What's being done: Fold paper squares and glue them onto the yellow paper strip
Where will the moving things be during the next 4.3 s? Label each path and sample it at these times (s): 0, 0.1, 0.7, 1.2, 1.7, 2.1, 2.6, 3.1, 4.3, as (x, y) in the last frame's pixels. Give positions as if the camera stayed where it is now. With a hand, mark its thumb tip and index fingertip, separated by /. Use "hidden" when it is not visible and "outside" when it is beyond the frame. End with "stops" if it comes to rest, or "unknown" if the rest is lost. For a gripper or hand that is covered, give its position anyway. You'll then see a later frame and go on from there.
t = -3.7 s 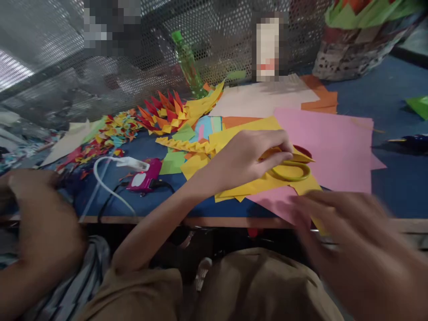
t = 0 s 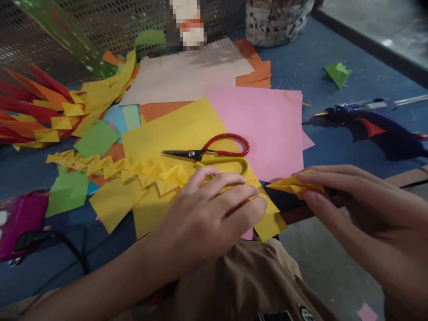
long yellow paper strip with folded pieces: (164, 176) (164, 176) (168, 176) (171, 174) (171, 176) (171, 177) (173, 176) (181, 177) (174, 176)
small folded yellow paper piece: (296, 185) (296, 186) (293, 193) (286, 205) (278, 207) (278, 208) (280, 203) stops
left hand: (251, 210)/(264, 202) (251, 211)/(264, 203) (252, 211)/(260, 212) (251, 210)/(257, 214) (263, 201)/(256, 203) (264, 198)/(257, 203) (266, 200)/(264, 197) (268, 248)/(273, 210) (271, 254)/(283, 219)
right hand: (309, 199)/(301, 181) (309, 200)/(301, 182) (304, 211)/(300, 188) (296, 212)/(288, 191) (291, 208)/(283, 200) (291, 206)/(283, 195) (297, 220)/(287, 212) (297, 242)/(291, 221) (324, 226)/(288, 222)

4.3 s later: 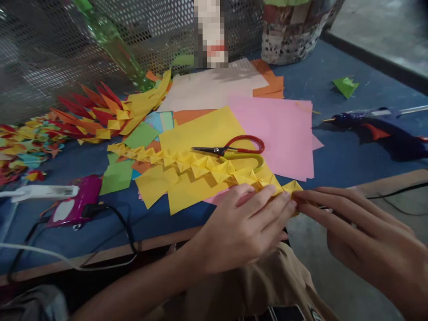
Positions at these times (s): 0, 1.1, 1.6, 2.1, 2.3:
long yellow paper strip with folded pieces: (201, 167) hidden hidden (182, 130) (182, 130)
small folded yellow paper piece: (292, 189) hidden hidden (280, 106) (280, 106)
yellow paper square: (152, 185) (152, 185) (161, 181) (176, 220) (189, 218)
left hand: (283, 233)/(294, 203) (203, 257)/(213, 237) (159, 202)/(163, 195) (168, 246)/(179, 236) (182, 236)/(192, 229)

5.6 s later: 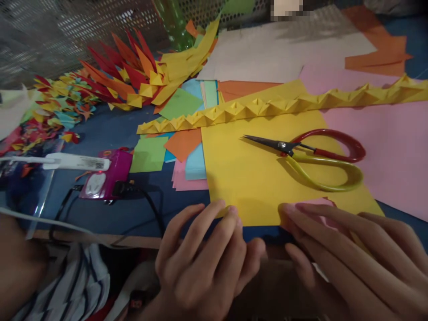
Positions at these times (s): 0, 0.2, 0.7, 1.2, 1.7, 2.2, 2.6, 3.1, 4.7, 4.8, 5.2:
yellow paper square: (254, 205) (265, 203) (277, 217) (295, 271) (299, 273) (273, 242) (269, 239) (273, 239) (260, 231) (258, 232) (263, 217)
left hand: (248, 232)/(243, 223) (257, 218)/(256, 189) (266, 225)/(269, 207) (273, 275)/(283, 294) (269, 256)/(290, 256) (267, 189)/(281, 167) (270, 202)/(275, 186) (266, 216)/(274, 213) (230, 220)/(236, 213) (228, 228)/(231, 218) (262, 258)/(266, 245)
right hand: (296, 245)/(289, 222) (295, 242)/(287, 223) (314, 242)/(313, 216) (338, 284)/(339, 216) (321, 249)/(307, 216) (301, 243)/(286, 231) (302, 260)/(284, 232) (305, 253)/(290, 225) (295, 235)/(283, 211) (296, 236)/(281, 212) (296, 239)/(287, 226)

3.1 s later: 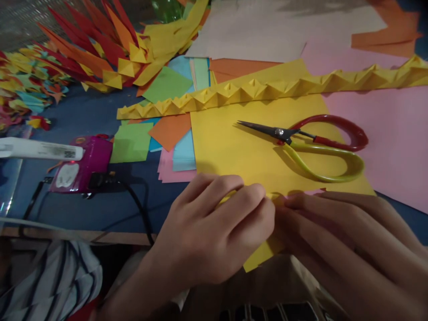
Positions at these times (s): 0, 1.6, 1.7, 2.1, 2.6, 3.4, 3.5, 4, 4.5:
yellow paper square: (266, 234) (252, 226) (250, 226) (256, 210) (253, 204) (262, 202) stops
left hand: (260, 209)/(268, 206) (221, 213)/(227, 206) (218, 223)/(221, 212) (254, 252)/(259, 239) (261, 267)/(270, 246) (259, 218)/(256, 219) (258, 215)/(254, 217) (258, 205)/(253, 215) (248, 250)/(243, 226)
right hand: (299, 246)/(285, 218) (289, 228)/(278, 204) (290, 229)/(276, 205) (291, 233)/(281, 220) (298, 255)/(270, 229) (310, 266)/(281, 245) (312, 268)/(279, 247) (308, 265)/(278, 253) (305, 260)/(277, 247)

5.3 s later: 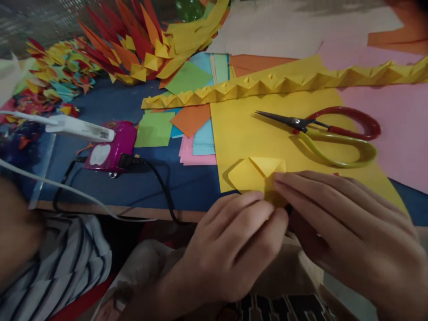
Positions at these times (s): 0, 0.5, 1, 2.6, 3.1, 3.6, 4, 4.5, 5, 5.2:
yellow paper square: (258, 180) (261, 180) (263, 187) (268, 179) (269, 180) (260, 183) (265, 187) (262, 189) (266, 179) (267, 178)
left hand: (270, 232)/(285, 214) (277, 217)/(280, 213) (276, 288)/(260, 279) (264, 186)/(261, 190) (261, 190)/(262, 190) unknown
right hand: (301, 211)/(280, 188) (322, 209)/(282, 186) (308, 207)/(282, 186) unknown

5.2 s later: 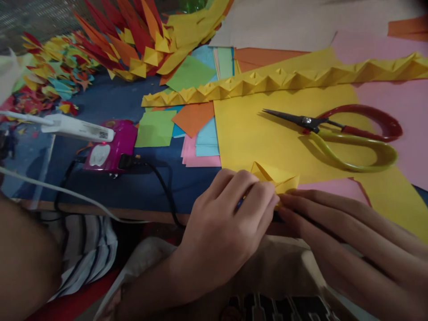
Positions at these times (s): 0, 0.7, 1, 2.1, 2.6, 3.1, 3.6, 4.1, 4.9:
yellow paper square: (274, 181) (271, 184) (272, 184) (271, 184) (283, 187) (301, 205) (298, 213) (297, 212) (298, 209)
left hand: (271, 196)/(271, 197) (263, 232)/(268, 203) (262, 233)/(272, 206) (261, 224)/(268, 200) (272, 194)/(276, 180) (288, 205)/(286, 201) (295, 212)/(308, 191) (293, 194)/(290, 196) (291, 177)/(286, 189)
right hand: (319, 242)/(287, 222) (317, 239)/(285, 220) (317, 242)/(285, 224) (318, 240)/(285, 222) (297, 192)/(283, 176) (322, 217)/(310, 206) (323, 223)/(313, 208) (325, 231)/(307, 208) (317, 224)/(308, 195)

